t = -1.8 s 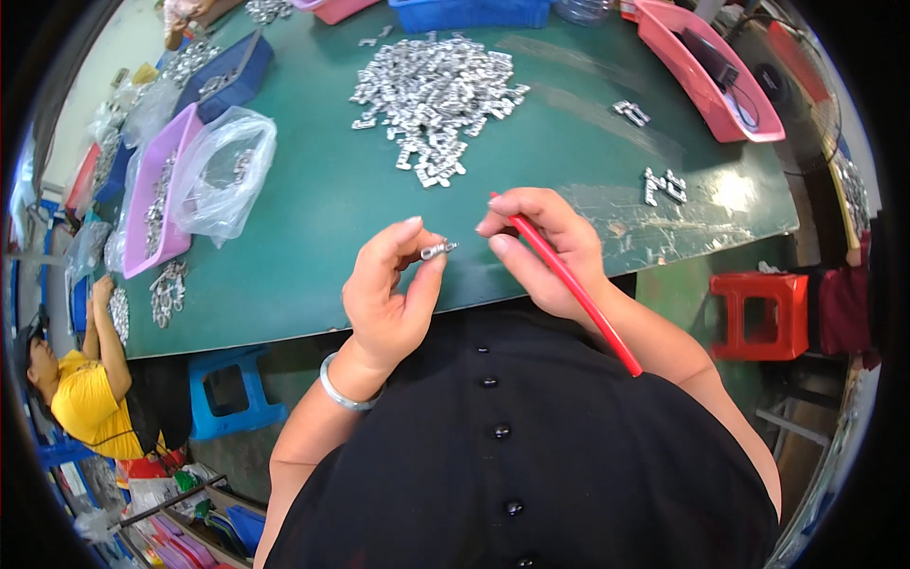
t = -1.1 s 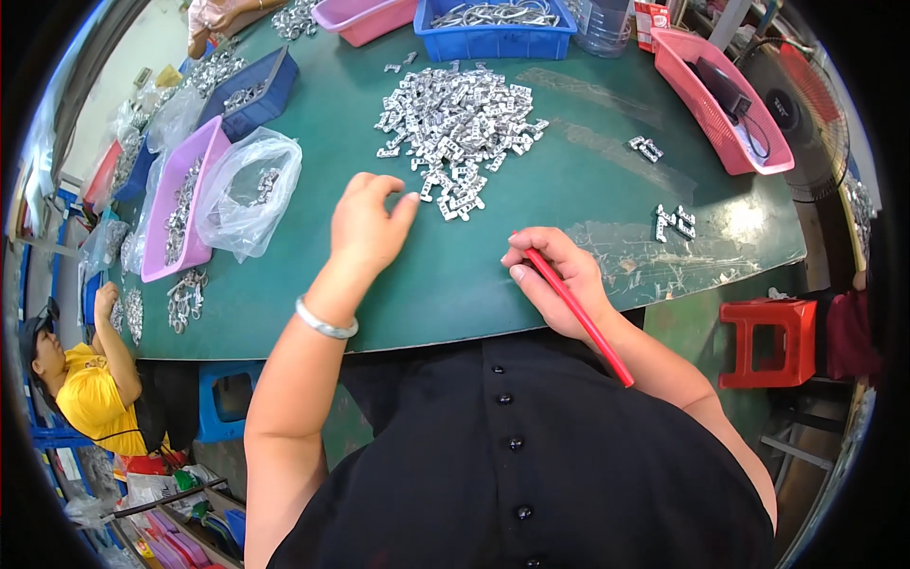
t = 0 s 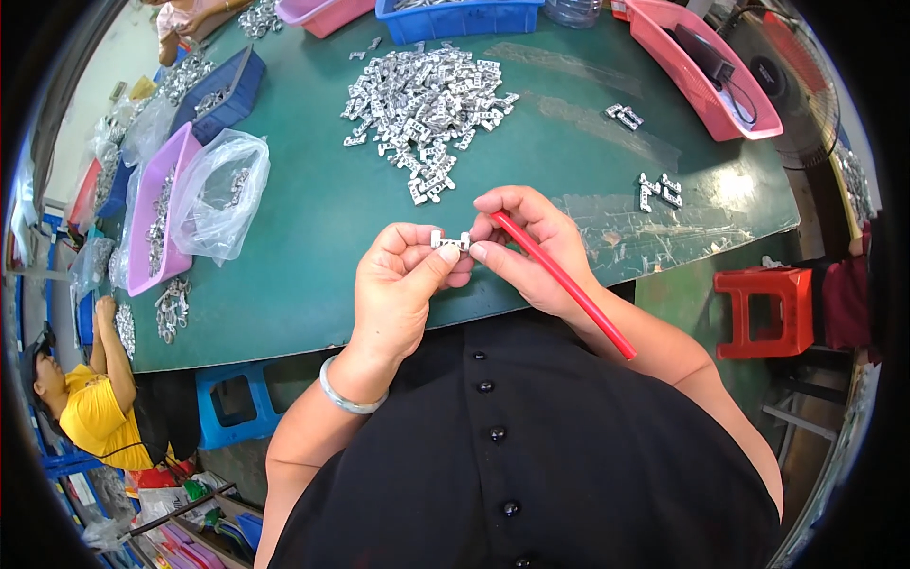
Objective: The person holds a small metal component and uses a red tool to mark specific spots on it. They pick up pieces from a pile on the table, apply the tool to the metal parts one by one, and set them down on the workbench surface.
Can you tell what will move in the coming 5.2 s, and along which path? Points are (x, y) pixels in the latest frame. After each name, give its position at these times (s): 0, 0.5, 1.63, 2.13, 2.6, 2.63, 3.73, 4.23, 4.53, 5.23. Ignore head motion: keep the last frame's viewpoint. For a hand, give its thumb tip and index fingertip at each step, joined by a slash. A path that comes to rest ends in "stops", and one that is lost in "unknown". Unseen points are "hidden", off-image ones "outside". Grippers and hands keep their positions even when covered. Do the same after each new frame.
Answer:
small silver metal bracket: (451, 242) (453, 246) (453, 248) (453, 249) (453, 249) (453, 249) (457, 265) (459, 266) (458, 264) (453, 256)
left hand: (448, 245)/(442, 233) (446, 251)/(445, 239) (445, 255)/(449, 241) (445, 252)/(447, 240) (441, 249)/(446, 243) (440, 248)/(446, 244) (453, 265)/(453, 248) (457, 266)/(457, 252) (453, 265)/(455, 249) (446, 255)/(446, 244)

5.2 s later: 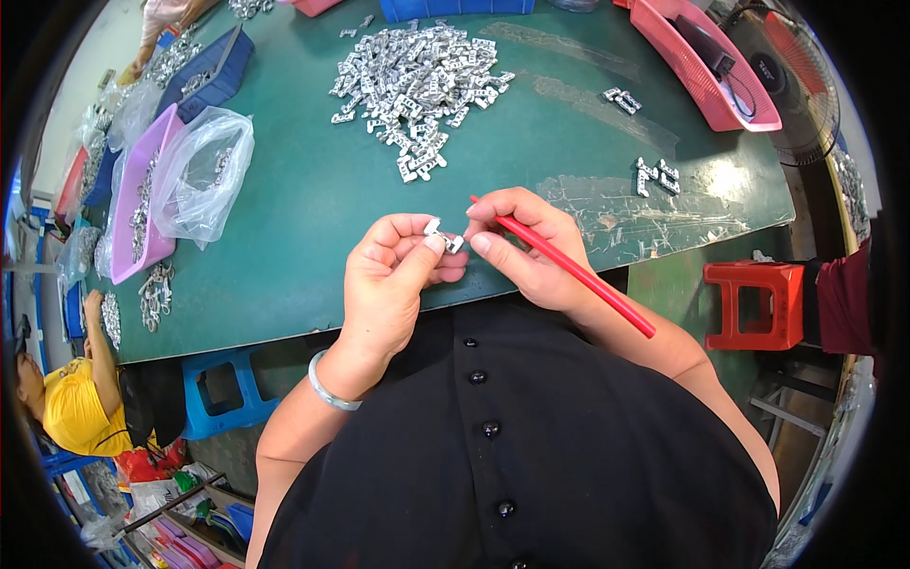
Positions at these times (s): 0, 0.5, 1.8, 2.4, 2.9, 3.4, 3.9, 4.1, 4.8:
left hand: (436, 235)/(436, 223) (431, 232)/(436, 224) (439, 243)/(440, 233) (437, 242)/(436, 227) (429, 242)/(438, 227) (428, 241)/(440, 233) (433, 243)/(443, 241) (434, 243)/(444, 242) (436, 245)/(447, 249)
right hand: (480, 239)/(474, 213) (472, 249)/(466, 211) (489, 235)/(491, 228) (472, 255)/(466, 217) (478, 238)/(472, 204) (477, 238)/(468, 204) (475, 242)/(477, 231) (472, 246)/(475, 236) (471, 249)/(477, 243)

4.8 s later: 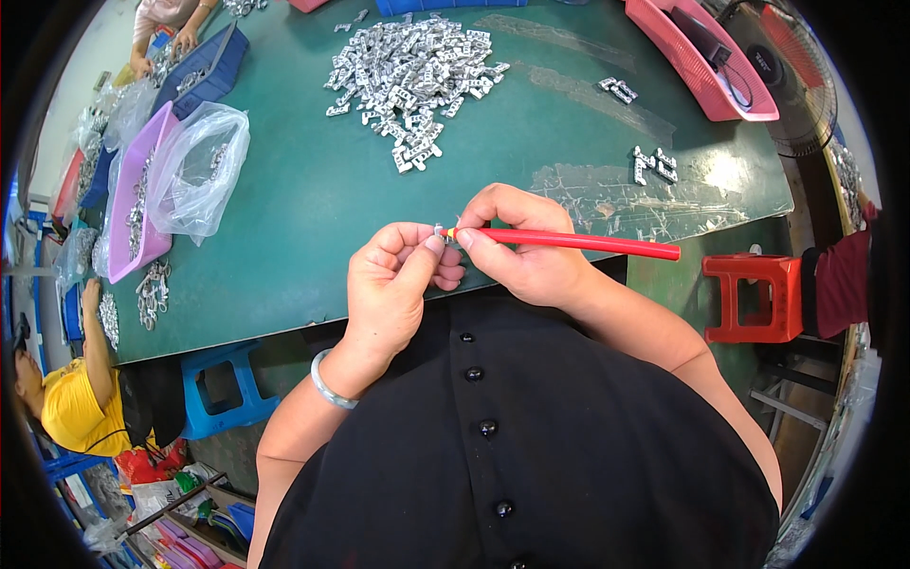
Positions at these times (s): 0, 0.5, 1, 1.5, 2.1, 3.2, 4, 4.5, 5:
red marking pencil: (563, 239) (581, 218) (567, 224) (577, 223) (572, 225) (553, 256) (574, 240) (576, 246) (585, 237)
left hand: (433, 234)/(444, 238) (424, 233)/(436, 236) (421, 234)/(432, 231) (415, 230)/(425, 229) (417, 230)/(428, 231) (420, 237)/(435, 235) (422, 235)/(433, 242) stops
right hand: (468, 238)/(473, 231) (499, 200)/(487, 195) (476, 229)/(467, 199) (494, 214)/(475, 188) (488, 227)/(487, 226) (472, 243)/(466, 205) (497, 220)/(478, 201) (495, 239)/(492, 237) (508, 214)/(498, 207)

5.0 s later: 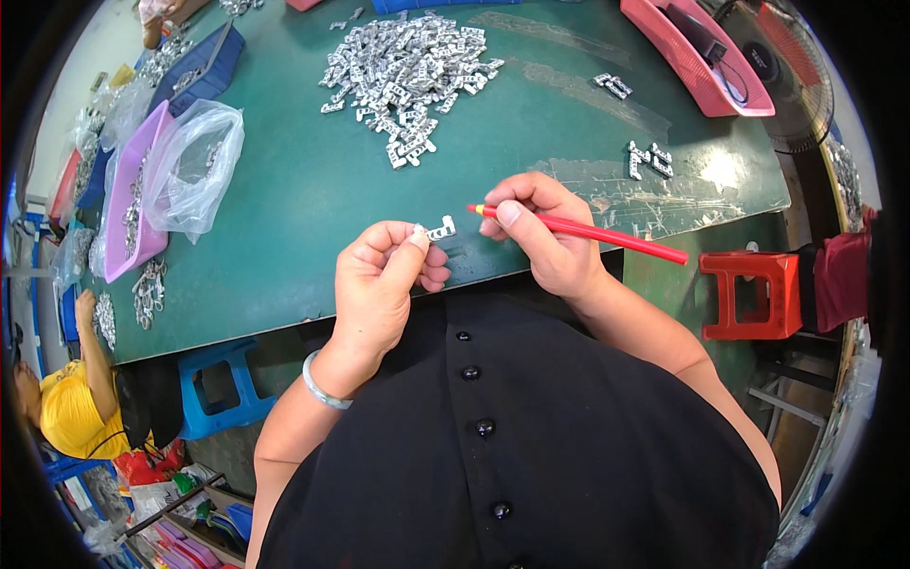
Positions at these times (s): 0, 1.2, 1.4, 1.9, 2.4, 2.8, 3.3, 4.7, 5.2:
red marking pencil: (580, 230) (539, 273) (538, 275) (540, 270) (546, 263) (546, 261) (546, 263) (554, 260) (581, 168)
small silver metal bracket: (437, 230) (448, 236) (448, 239) (440, 238) (434, 225) (431, 224) (428, 224) (408, 231) (512, 122)
left hand: (417, 230)/(429, 238) (447, 248)/(458, 209) (454, 251)/(457, 212) (439, 244)/(452, 211) (439, 239)/(436, 207) (439, 241)/(432, 206) (435, 242)/(429, 204) (396, 226)/(417, 222) (433, 223)/(436, 204)
right hand: (503, 207)/(492, 201) (462, 247)/(458, 214) (463, 248)/(454, 217) (462, 242)/(457, 209) (468, 238)/(463, 201) (472, 234)/(467, 199) (476, 235)/(468, 201) (481, 229)/(477, 197) (531, 128)/(527, 103)

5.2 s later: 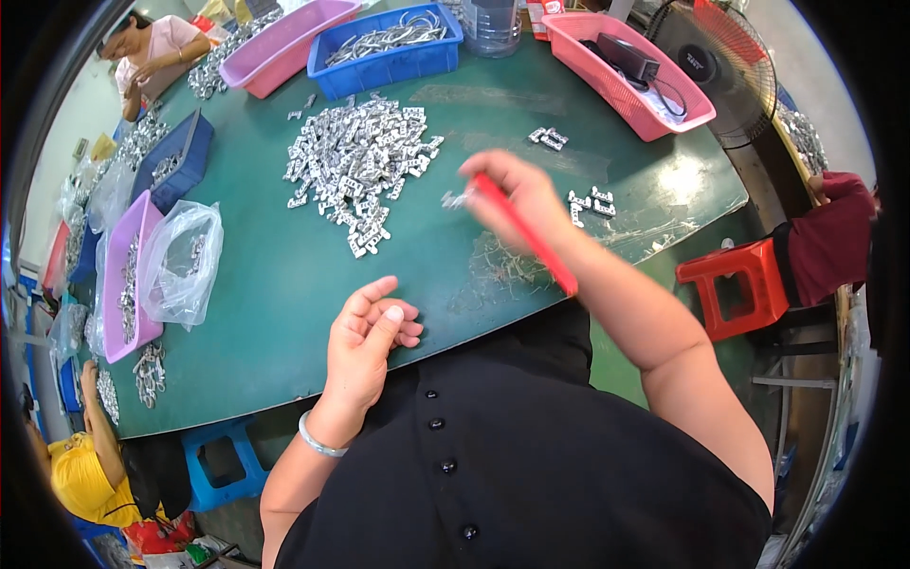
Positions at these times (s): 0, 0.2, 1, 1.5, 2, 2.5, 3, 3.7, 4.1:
red marking pencil: (525, 230) (576, 146) (414, 251) (414, 245) (439, 238) (434, 238) (429, 239) stops
left hand: (395, 305)/(398, 285) (388, 313)/(392, 295) (340, 263)/(348, 255) (346, 230)/(361, 222) (343, 242)/(354, 222) (348, 250)/(355, 228) (348, 250)/(345, 210) (351, 251)/(342, 211) (354, 250)/(351, 225)
right hand: (475, 201)/(468, 178) (543, 129)/(542, 116) (391, 234)/(372, 219) (380, 225)/(366, 207) (384, 227)/(376, 193) unknown

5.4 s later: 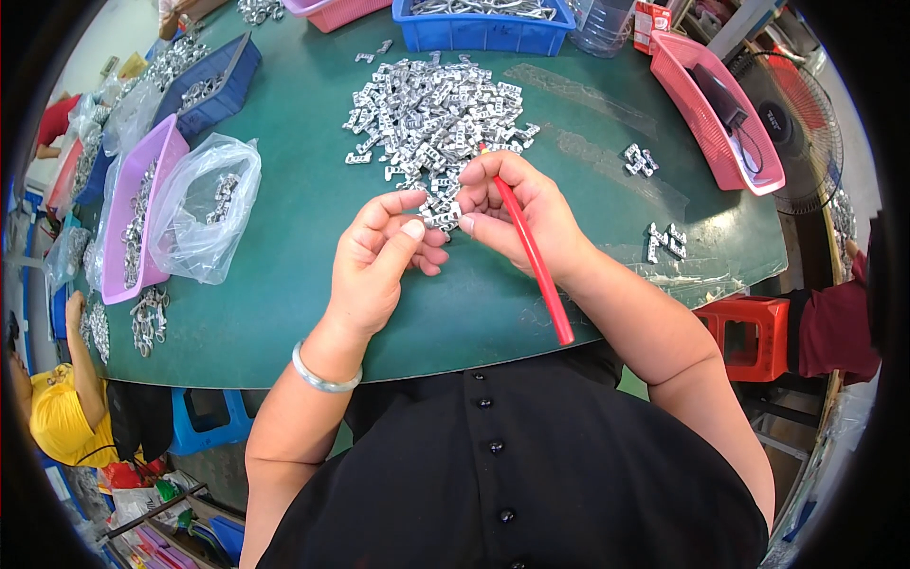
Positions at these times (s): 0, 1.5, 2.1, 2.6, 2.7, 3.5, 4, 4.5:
red marking pencil: (530, 243) (521, 250) (522, 249) (526, 258) (528, 257) (523, 260) (556, 293) (587, 373)
small silver metal bracket: (442, 218) (437, 228) (440, 230) (432, 231) (422, 231) (437, 225) (475, 268) (521, 369)
left hand: (414, 222)/(427, 203) (431, 240)/(441, 202) (433, 238)/(443, 201) (409, 222)/(429, 220) (405, 223)/(425, 221) (420, 231)/(427, 220) (470, 295)/(464, 283) (520, 385)/(526, 383)
right hand: (466, 221)/(465, 184) (466, 222)/(462, 184) (469, 227)/(460, 186) (462, 240)/(460, 191) (463, 238)/(463, 190) (464, 237)/(462, 199) (481, 269)/(479, 231) (519, 363)/(522, 330)

